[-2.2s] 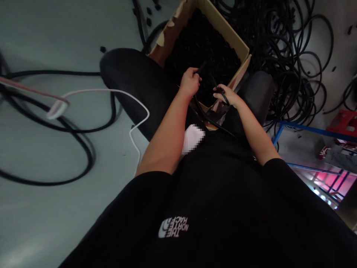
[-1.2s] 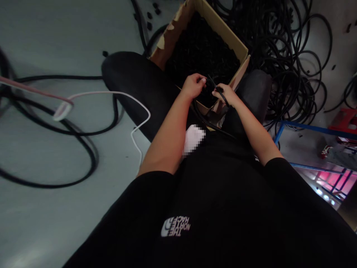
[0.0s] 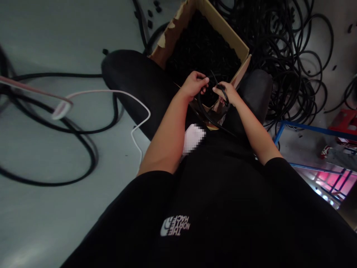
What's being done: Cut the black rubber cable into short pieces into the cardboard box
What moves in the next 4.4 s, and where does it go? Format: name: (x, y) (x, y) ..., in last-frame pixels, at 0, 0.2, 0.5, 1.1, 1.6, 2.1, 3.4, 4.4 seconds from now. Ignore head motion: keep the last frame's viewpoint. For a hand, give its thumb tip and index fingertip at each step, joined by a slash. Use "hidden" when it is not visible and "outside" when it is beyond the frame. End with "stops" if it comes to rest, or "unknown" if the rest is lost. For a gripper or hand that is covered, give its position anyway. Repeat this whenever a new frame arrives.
black rubber cable: (201, 80) (201, 79) (200, 77) (201, 80) (202, 79) (201, 81) (206, 78) (201, 72)
left hand: (211, 78)/(205, 78) (210, 78)/(204, 78) (210, 68)/(208, 72) (210, 81)/(205, 77) (206, 76)/(202, 76) (210, 80)/(208, 80) (207, 81)/(208, 80) (203, 71)/(206, 69)
right hand: (206, 86)/(214, 89) (207, 87)/(215, 90) (204, 88)/(214, 89) (206, 86)/(214, 90) (206, 88)/(215, 91) (205, 90)/(211, 91) (211, 80)/(216, 84) (206, 86)/(213, 84)

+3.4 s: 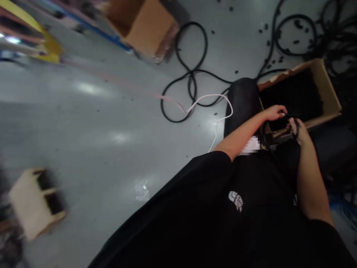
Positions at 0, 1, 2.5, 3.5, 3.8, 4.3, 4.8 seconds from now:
black rubber cable: (283, 115) (283, 110) (277, 114) (275, 112) (276, 114) (275, 112) (276, 117)
black-handled scissors: (293, 122) (289, 121) (287, 125) (284, 125) (283, 124) (282, 124) hidden
left hand: (283, 116)/(284, 116) (285, 110)/(288, 109) (279, 117)/(279, 118) (275, 115)/(277, 114) (278, 118)/(277, 116) (277, 115)/(276, 113) (280, 121)/(278, 119)
right hand: (286, 117)/(287, 122) (282, 120)/(287, 122) (282, 125)/(282, 126) unknown

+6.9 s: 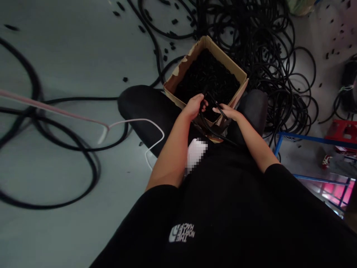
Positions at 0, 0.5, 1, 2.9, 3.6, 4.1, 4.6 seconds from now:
left hand: (207, 92)/(207, 96) (211, 99)/(207, 103) (211, 103)/(208, 101) (208, 98)/(205, 98) (211, 101)/(207, 99) (211, 99)/(206, 99) unknown

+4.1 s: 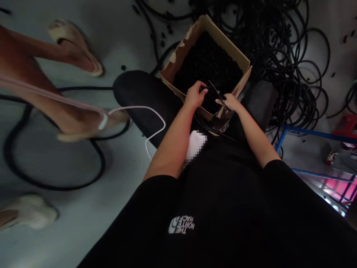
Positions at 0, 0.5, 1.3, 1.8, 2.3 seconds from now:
black rubber cable: (204, 89) (203, 88) (201, 86) (201, 86) (198, 83)
right hand: (214, 101)/(222, 103) (214, 101)/(223, 102) (209, 94)/(221, 102) stops

